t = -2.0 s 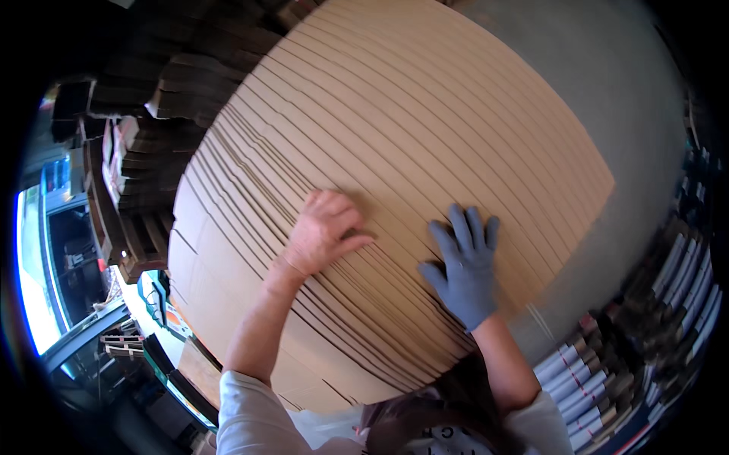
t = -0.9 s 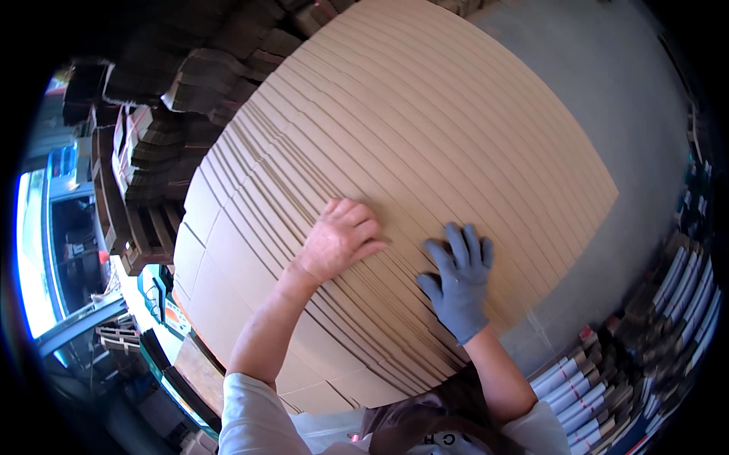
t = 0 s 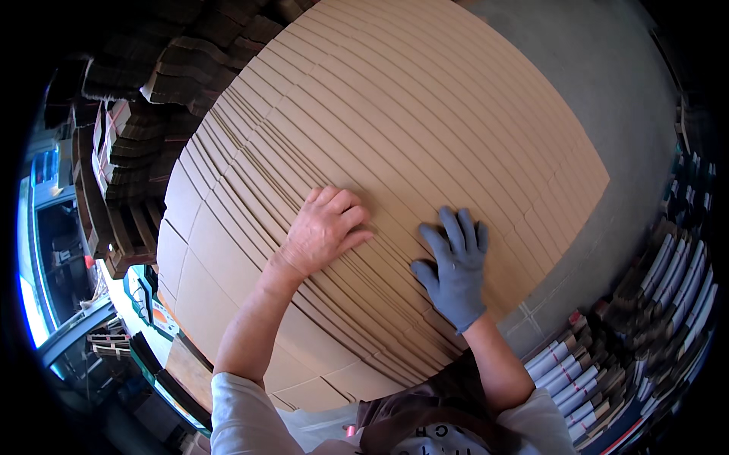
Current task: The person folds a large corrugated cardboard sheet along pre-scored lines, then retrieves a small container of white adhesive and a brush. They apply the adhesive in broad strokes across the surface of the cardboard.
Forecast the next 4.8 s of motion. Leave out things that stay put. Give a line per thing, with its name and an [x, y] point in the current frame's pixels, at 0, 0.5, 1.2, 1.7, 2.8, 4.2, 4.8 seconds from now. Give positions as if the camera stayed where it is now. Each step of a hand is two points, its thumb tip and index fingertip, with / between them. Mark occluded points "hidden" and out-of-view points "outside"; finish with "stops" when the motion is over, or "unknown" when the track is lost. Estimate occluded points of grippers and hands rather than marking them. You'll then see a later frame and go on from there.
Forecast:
fanned stack of brown cardboard sheets: [378, 184] [370, 181] [370, 181] [390, 195] [359, 187] [380, 200] [353, 195]
left hand: [368, 238]/[362, 222] [368, 240]/[361, 224] [365, 243]/[359, 226] [359, 239]/[352, 225] [364, 243]/[353, 230] [358, 243]/[347, 233] [357, 255]/[347, 244]
right hand: [419, 264]/[427, 229] [421, 264]/[429, 230] [425, 262]/[432, 229] [445, 269]/[451, 235] [411, 268]/[421, 231] [401, 278]/[410, 244] [399, 276]/[408, 242]

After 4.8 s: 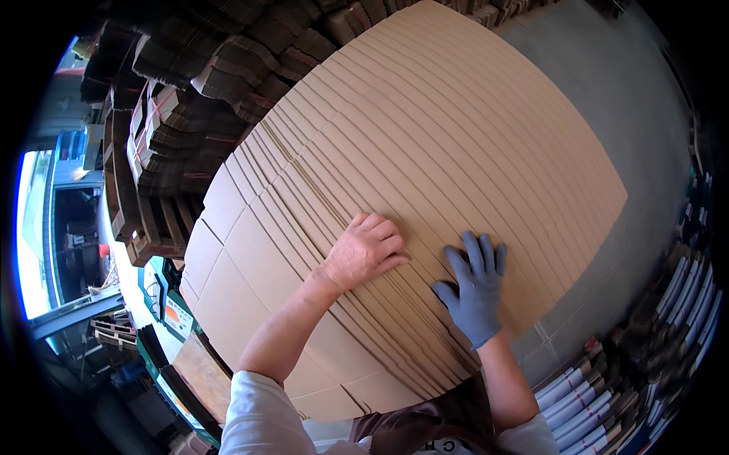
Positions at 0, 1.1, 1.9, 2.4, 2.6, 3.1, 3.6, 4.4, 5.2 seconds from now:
fanned stack of brown cardboard sheets: [403, 205] [415, 216] [394, 213] [396, 213] [399, 213] [405, 222] [391, 215] [394, 225] [396, 220]
left hand: [403, 262]/[395, 250] [399, 266]/[391, 254] [394, 279]/[385, 266] [393, 278]/[384, 266] [394, 279]/[385, 266] [390, 279]/[382, 265] [384, 286]/[377, 274] [382, 288]/[373, 275] [379, 282]/[367, 273]
right hand: [439, 284]/[451, 252] [445, 285]/[458, 252] [423, 294]/[436, 260] [424, 295]/[437, 260] [425, 295]/[437, 260] [412, 301]/[428, 265] [415, 299]/[428, 263] [419, 295]/[432, 261] [403, 296]/[414, 265]

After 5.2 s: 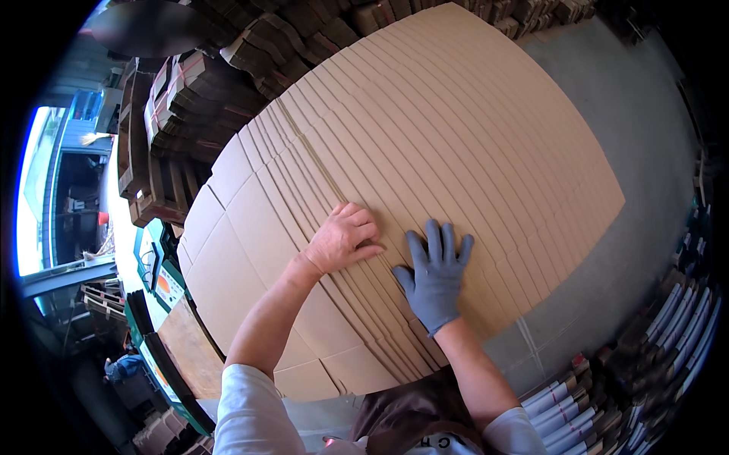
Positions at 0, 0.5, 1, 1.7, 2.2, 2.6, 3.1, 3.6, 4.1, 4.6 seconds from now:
fanned stack of brown cardboard sheets: [401, 193] [393, 203] [388, 202] [358, 205] [370, 200] [375, 198] [386, 205] [382, 210] [376, 205] [373, 205]
left hand: [379, 252]/[368, 241] [378, 256]/[372, 241] [377, 255]/[373, 240] [378, 260]/[370, 247] [374, 262]/[366, 250] [371, 263]/[365, 250] [368, 261]/[363, 247] [367, 262]/[360, 247] [368, 264]/[361, 252] [365, 266]/[358, 254]

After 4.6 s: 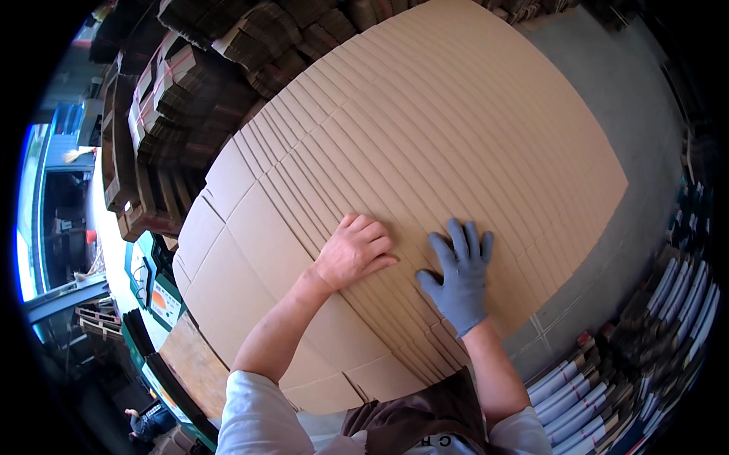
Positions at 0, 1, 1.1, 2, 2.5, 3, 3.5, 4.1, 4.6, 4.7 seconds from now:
fanned stack of brown cardboard sheets: [398, 198] [405, 207] [405, 208] [385, 202] [395, 215] [393, 208] [391, 198] [390, 200] [391, 209] [389, 211]
left hand: [393, 263]/[386, 250] [390, 265]/[383, 253] [390, 265]/[382, 253] [378, 274]/[370, 260] [377, 272]/[369, 259] [375, 275]/[372, 262] [374, 275]/[370, 263] [378, 274]/[372, 261] [380, 266]/[375, 257] [381, 269]/[375, 258]
right hand: [426, 273]/[436, 238] [426, 273]/[439, 238] [425, 273]/[439, 238] [413, 290]/[424, 254] [419, 284]/[427, 254] [411, 313]/[415, 308] [404, 308]/[410, 309] [406, 305]/[412, 307] [410, 302]/[415, 301] [417, 296]/[425, 285]

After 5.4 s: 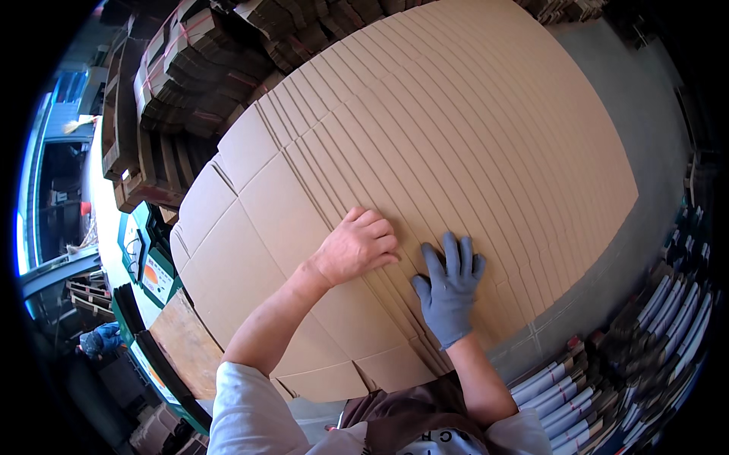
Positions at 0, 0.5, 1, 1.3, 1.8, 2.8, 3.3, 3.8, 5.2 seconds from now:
fanned stack of brown cardboard sheets: [404, 191] [408, 191] [408, 191] [408, 194] [407, 199] [371, 233] [345, 236] [342, 234] [386, 220]
left hand: [395, 261]/[388, 251] [395, 262]/[387, 253] [394, 264]/[386, 253] [392, 261]/[385, 252] [393, 261]/[388, 249] [367, 288]/[357, 263] [261, 352]/[253, 354] [251, 339]/[252, 341] [237, 332]/[228, 328]
right hand: [419, 278]/[428, 250] [421, 277]/[431, 249] [420, 278]/[430, 250] [420, 277]/[430, 248] [406, 279]/[426, 245] [394, 293]/[406, 281] [408, 288]/[423, 276] [410, 287]/[425, 273] [408, 297]/[417, 285]

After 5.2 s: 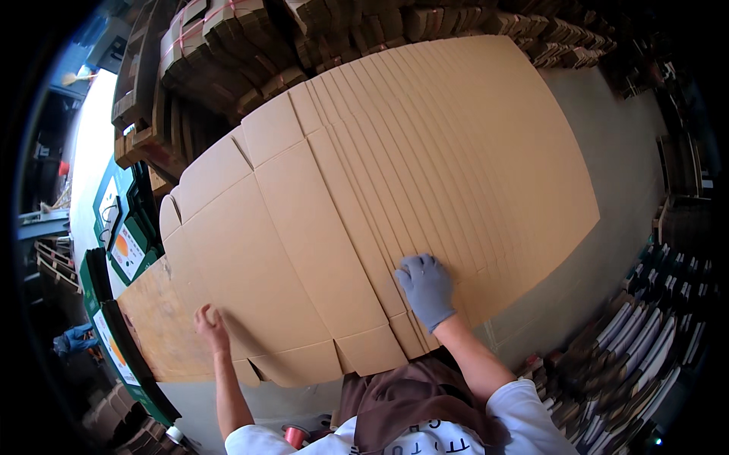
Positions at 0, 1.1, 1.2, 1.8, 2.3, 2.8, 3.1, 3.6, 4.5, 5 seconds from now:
fanned stack of brown cardboard sheets: [385, 207] [385, 193] [384, 192] [386, 192] [385, 191] [386, 191] [389, 196] [394, 198] [393, 196] [402, 200]
left hand: [216, 311]/[207, 306] [377, 267]/[374, 253] [378, 267]/[374, 253] [375, 268]/[371, 256] [374, 270]/[370, 256] [373, 267]/[369, 254] [353, 262]/[353, 247] [334, 264]/[335, 250] [326, 248]/[328, 244] [326, 251]/[324, 245]
right hand: [398, 276]/[406, 266] [391, 268]/[400, 239] [391, 268]/[400, 239] [393, 268]/[401, 238] [393, 268]/[402, 237] [392, 268]/[401, 237] [398, 287]/[405, 266] [371, 319]/[372, 311] stops

